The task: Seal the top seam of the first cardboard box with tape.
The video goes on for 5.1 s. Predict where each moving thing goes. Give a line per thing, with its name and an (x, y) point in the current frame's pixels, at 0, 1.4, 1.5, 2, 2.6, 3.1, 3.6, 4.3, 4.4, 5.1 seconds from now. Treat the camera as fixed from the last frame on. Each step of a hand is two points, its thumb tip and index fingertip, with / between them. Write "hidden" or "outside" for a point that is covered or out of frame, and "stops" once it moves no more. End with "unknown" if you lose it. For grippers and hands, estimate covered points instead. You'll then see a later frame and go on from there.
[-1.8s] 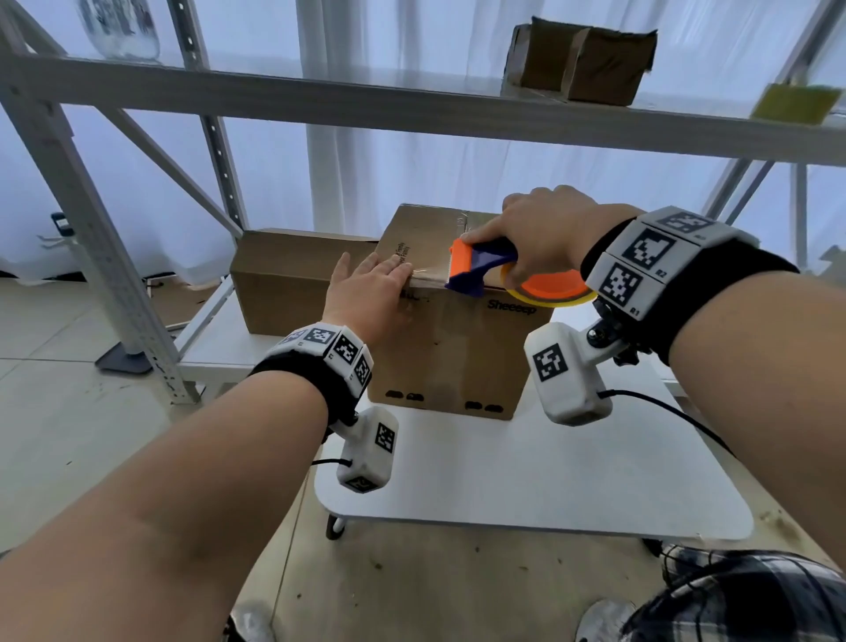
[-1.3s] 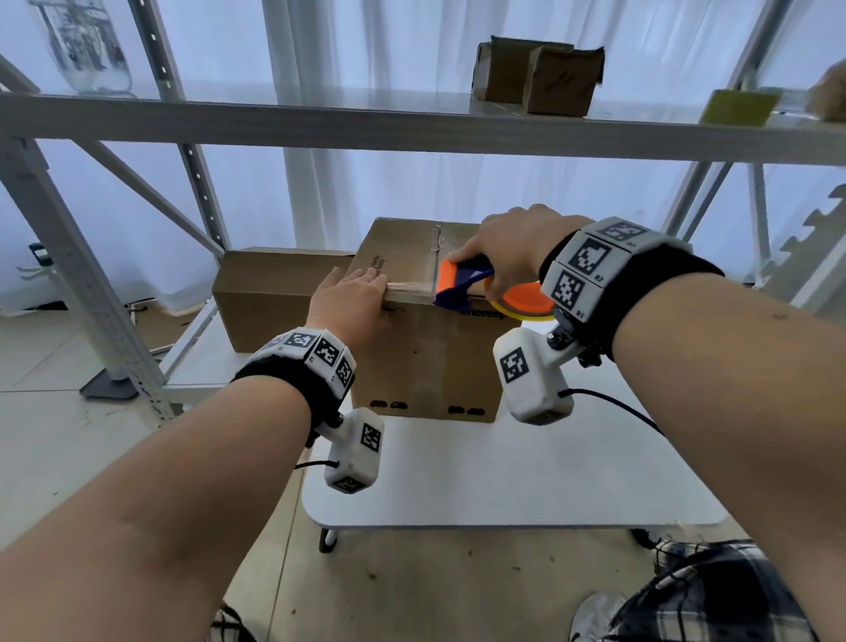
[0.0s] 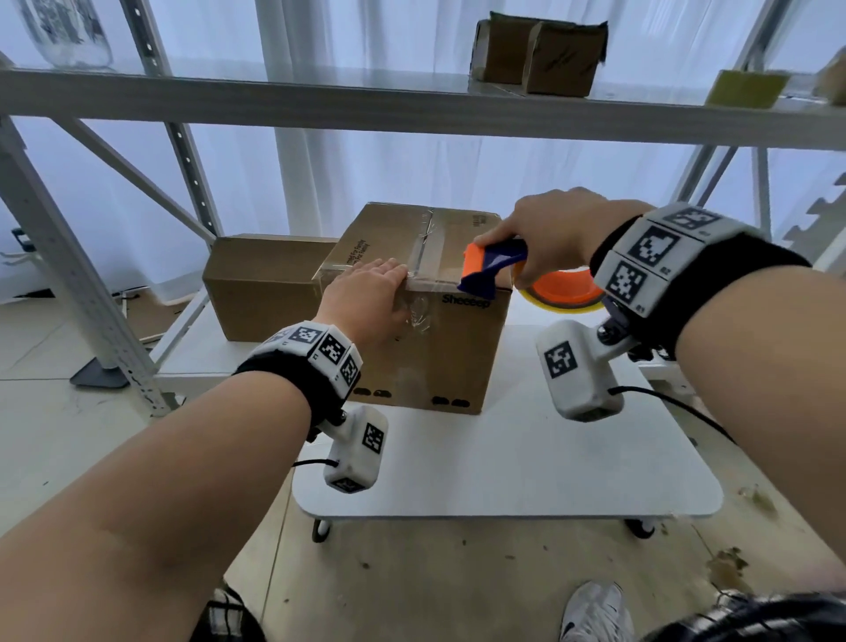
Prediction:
printed cardboard box: (418, 310) (408, 303) (409, 303) (410, 304) (402, 300) (408, 302) (388, 298) (385, 290) stops
orange and blue tape dispenser: (535, 275) (525, 282) (540, 271) (557, 284) (549, 284) (589, 302) (554, 295) (550, 274) (556, 276) (581, 269)
left hand: (410, 298)/(409, 253) (434, 309)/(431, 250) (435, 310)/(430, 250) (438, 310)/(442, 255) (471, 328)/(466, 261) (467, 322)/(466, 260) (444, 291)/(445, 254) (459, 281)/(459, 248) (462, 280)/(463, 248) (474, 307)/(483, 257)
right hand: (505, 275)/(471, 239) (496, 278)/(462, 234) (510, 269)/(472, 223) (534, 283)/(496, 235) (528, 280)/(488, 239) (560, 298)/(524, 250) (530, 293)/(497, 243) (528, 279)/(498, 231) (535, 280)/(508, 228) (580, 288)/(554, 240)

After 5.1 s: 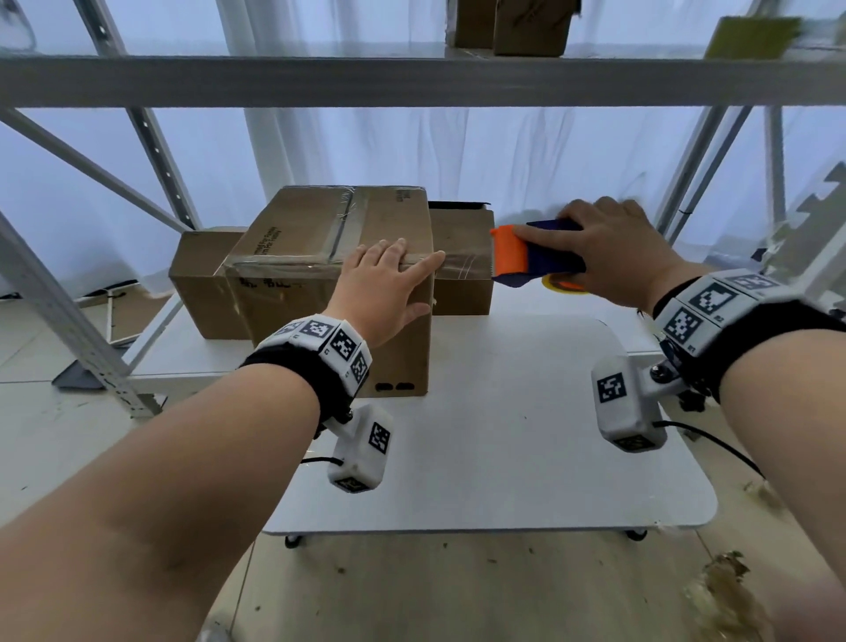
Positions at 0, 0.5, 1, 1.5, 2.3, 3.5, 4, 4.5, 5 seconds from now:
printed cardboard box: (333, 285) (337, 283) (328, 285) (330, 289) (352, 276) (332, 297) stops
orange and blue tape dispenser: (545, 257) (530, 278) (528, 324) (506, 358) (399, 433) stops
left hand: (432, 302)/(440, 245) (438, 287)/(446, 240) (419, 280)/(435, 240) (420, 281)/(432, 240) (456, 282)/(469, 241) (224, 258)/(241, 264) (238, 295)/(233, 278) (252, 297)/(244, 274) (253, 306)/(244, 277)
right hand: (549, 277)/(518, 223) (528, 280)/(490, 244) (536, 319)/(504, 308) (502, 333)/(524, 337) (521, 264)/(514, 237) (263, 252)/(289, 278) (263, 250)/(281, 273) stops

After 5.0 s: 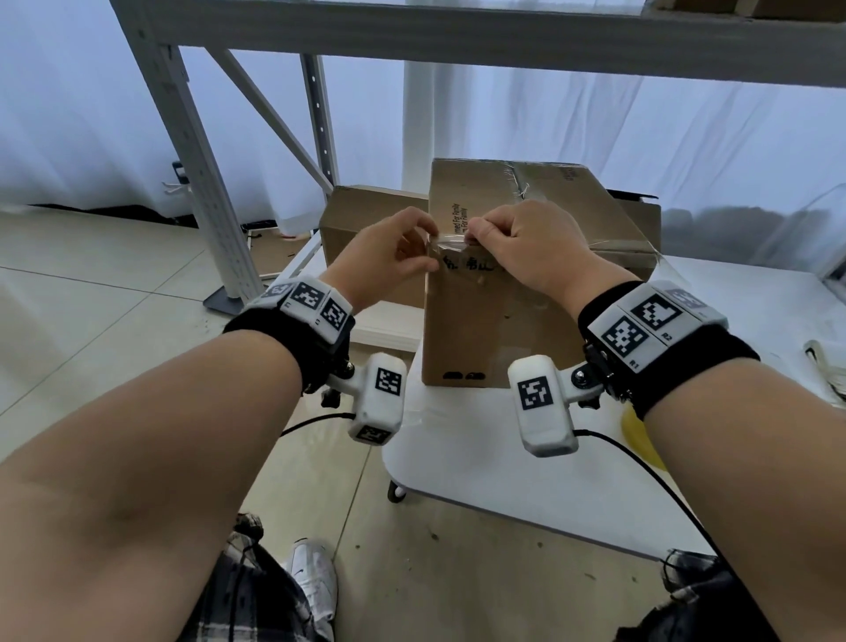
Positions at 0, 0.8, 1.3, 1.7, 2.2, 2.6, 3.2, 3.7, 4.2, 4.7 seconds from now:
left hand: (441, 268)/(437, 238) (451, 238)/(443, 236) (459, 227)/(460, 222) (454, 257)/(463, 223) (455, 250)/(468, 219) (502, 234)/(506, 219) (543, 239)/(536, 223) (558, 270)/(539, 232) (610, 266)/(611, 235) (615, 260)/(627, 231)
right hand: (468, 215)/(473, 246) (471, 220)/(475, 249) (472, 220)/(470, 246) (471, 256)/(474, 233) (492, 254)/(500, 229) (495, 290)/(498, 230) (531, 287)/(538, 242) (596, 220)/(593, 211) (670, 212)/(651, 240) (677, 224)/(654, 260)

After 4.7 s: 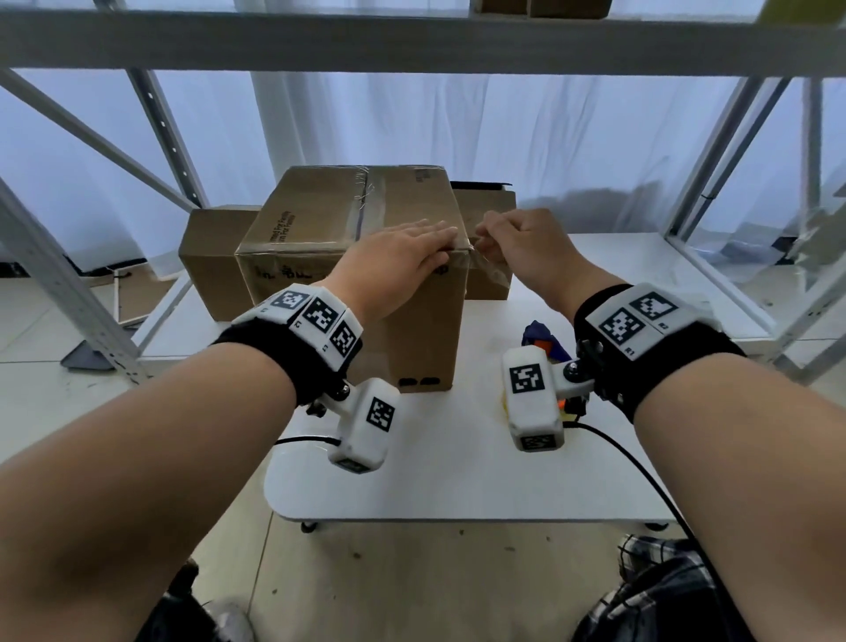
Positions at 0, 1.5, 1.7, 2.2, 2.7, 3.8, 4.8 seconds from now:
left hand: (444, 251)/(454, 221) (442, 251)/(458, 225) (440, 250)/(456, 224) (442, 251)/(457, 225) (440, 250)/(456, 226) (469, 299)/(446, 234) (464, 276)/(442, 246)
right hand: (487, 210)/(481, 245) (479, 314)/(482, 313) (490, 327)/(489, 325) (515, 216)/(492, 216) (468, 233)/(459, 264) (454, 270)/(455, 268) (472, 237)/(463, 239)

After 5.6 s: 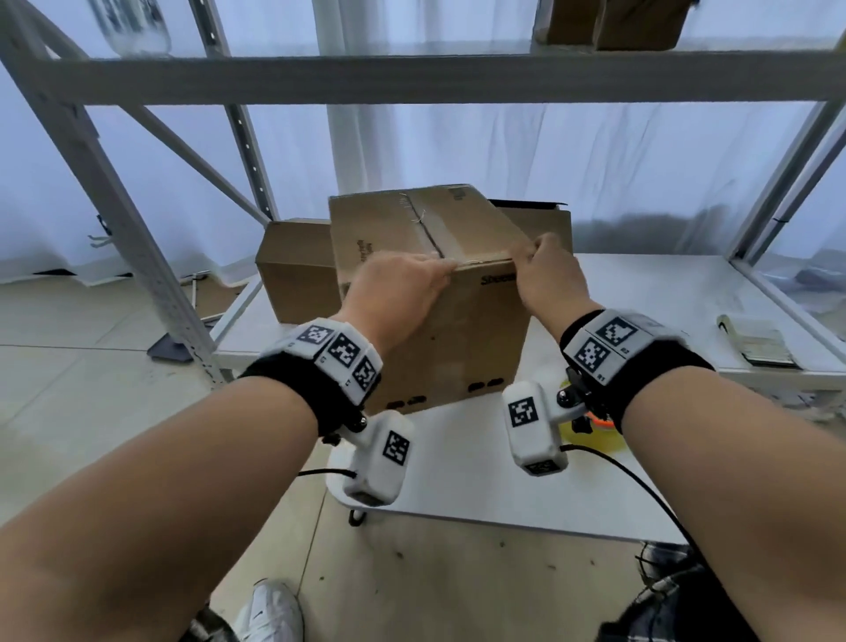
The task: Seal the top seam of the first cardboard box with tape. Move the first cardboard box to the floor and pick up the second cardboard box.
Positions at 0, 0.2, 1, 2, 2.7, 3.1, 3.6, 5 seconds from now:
printed cardboard box: (434, 299) (419, 304) (427, 314) (241, 325) (234, 359) (243, 398) (263, 396) (196, 371)
long plain cardboard box: (299, 270) (299, 270) (299, 270) (299, 270) (299, 270) (299, 270) (299, 270) (331, 261)
left hand: (451, 270)/(460, 249) (419, 242)/(429, 227) (338, 250)/(324, 262) (136, 297)/(69, 314) (162, 356)/(92, 389) (164, 372)/(95, 399) (206, 378)/(159, 375) (282, 247)/(256, 262)
right hand: (513, 240)/(531, 248) (457, 238)/(495, 227) (508, 250)/(512, 272) (268, 304)/(291, 289) (243, 351)/(274, 336) (250, 376)/(272, 375) (275, 385)/(288, 379) (371, 263)/(401, 266)

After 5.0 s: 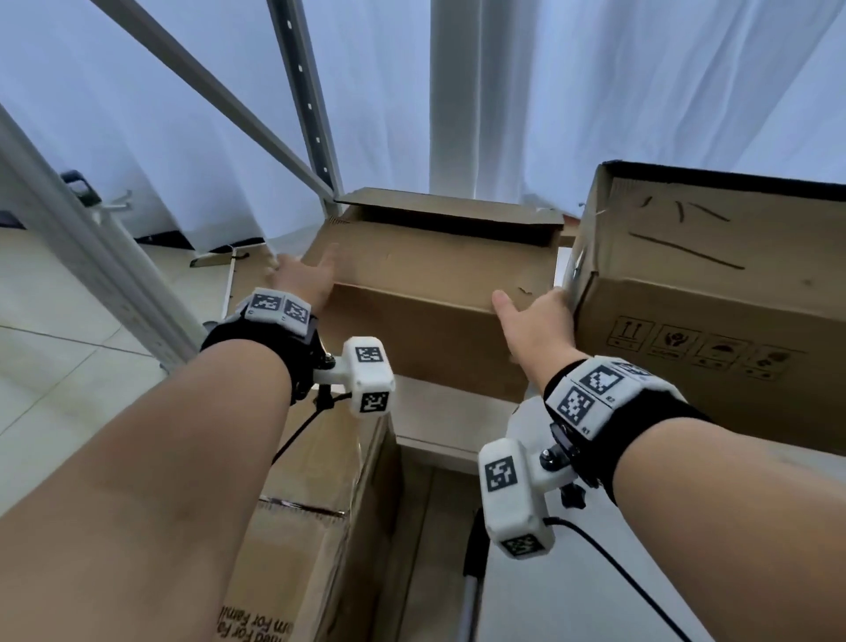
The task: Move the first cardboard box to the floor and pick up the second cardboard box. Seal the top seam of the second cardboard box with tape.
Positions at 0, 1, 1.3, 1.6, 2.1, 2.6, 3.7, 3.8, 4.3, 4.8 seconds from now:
long plain cardboard box: (430, 291) (712, 489) outside outside outside outside (826, 613) (823, 622) hidden outside
left hand: (340, 246)/(297, 265) (217, 379)/(149, 388) (502, 596)/(300, 525) (601, 618)/(372, 558) unknown
right hand: (499, 290)/(547, 294) outside unknown

